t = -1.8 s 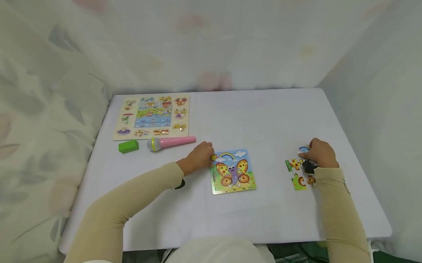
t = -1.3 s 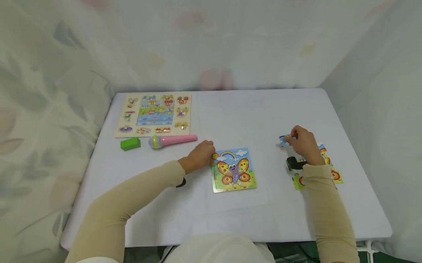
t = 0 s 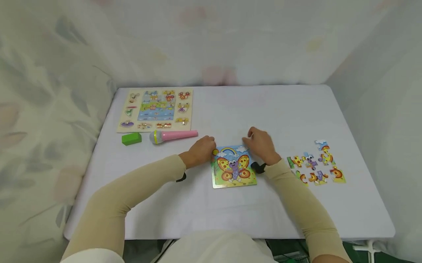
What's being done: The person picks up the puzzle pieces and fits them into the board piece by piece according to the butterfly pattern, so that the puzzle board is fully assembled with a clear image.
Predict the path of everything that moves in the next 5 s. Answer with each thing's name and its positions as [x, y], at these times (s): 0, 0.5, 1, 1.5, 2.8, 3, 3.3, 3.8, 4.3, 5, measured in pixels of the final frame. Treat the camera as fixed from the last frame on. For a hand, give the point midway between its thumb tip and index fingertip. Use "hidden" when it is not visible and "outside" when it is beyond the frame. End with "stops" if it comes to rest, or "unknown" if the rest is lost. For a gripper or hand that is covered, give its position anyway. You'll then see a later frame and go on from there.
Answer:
cloud corner puzzle piece: [322, 145] [320, 144] [283, 146] [244, 148] [242, 149] stops
tree and wing puzzle piece: [296, 161] [296, 161] [296, 161] [296, 161] [296, 161] [296, 161] [296, 161] [296, 160] [296, 159] [238, 160]
right hand: [245, 138] [320, 144] unknown

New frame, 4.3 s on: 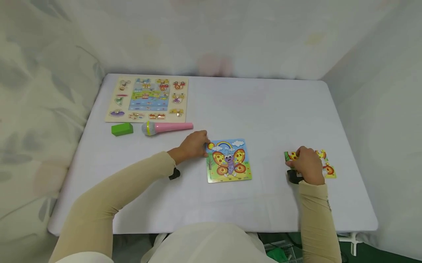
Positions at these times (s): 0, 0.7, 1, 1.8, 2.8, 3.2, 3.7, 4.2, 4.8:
tree and wing puzzle piece: [292, 156] [234, 156] [217, 158] stops
butterfly face puzzle piece: [306, 157] [306, 157] [306, 157] [306, 157] [303, 155] [266, 151] [228, 156] stops
right hand: [288, 160] [235, 155] [216, 160] unknown

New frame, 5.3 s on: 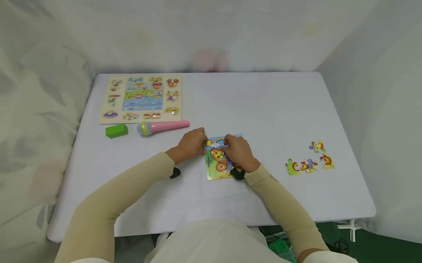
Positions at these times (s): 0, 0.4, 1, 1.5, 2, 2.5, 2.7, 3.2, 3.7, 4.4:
yellow spotted wing puzzle piece: [317, 147] [317, 146] [317, 146] [265, 142] [238, 152] stops
green corner puzzle piece: [293, 167] [293, 167] [293, 167] [293, 167] [293, 167] [293, 167] [293, 167] [294, 165] [294, 166] [268, 156]

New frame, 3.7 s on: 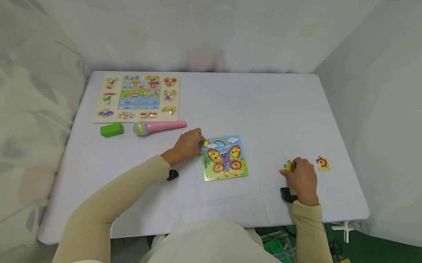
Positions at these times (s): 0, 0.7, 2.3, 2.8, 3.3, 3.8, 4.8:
green corner puzzle piece: [290, 167] [265, 158] [212, 172] stops
purple butterfly tail puzzle piece: [306, 168] [306, 168] [306, 168] [306, 166] [277, 161] [227, 166] [225, 168]
right hand: [284, 171] [262, 158] [220, 159] [303, 166] [280, 161] [230, 165] [226, 164]

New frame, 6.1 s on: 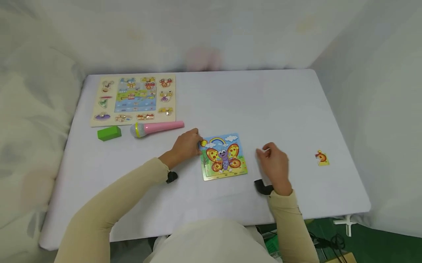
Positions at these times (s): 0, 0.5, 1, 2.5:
orange wing corner puzzle piece: [322, 158] [323, 157] [290, 159] hidden
right hand: [257, 151] [320, 157] [290, 157] unknown

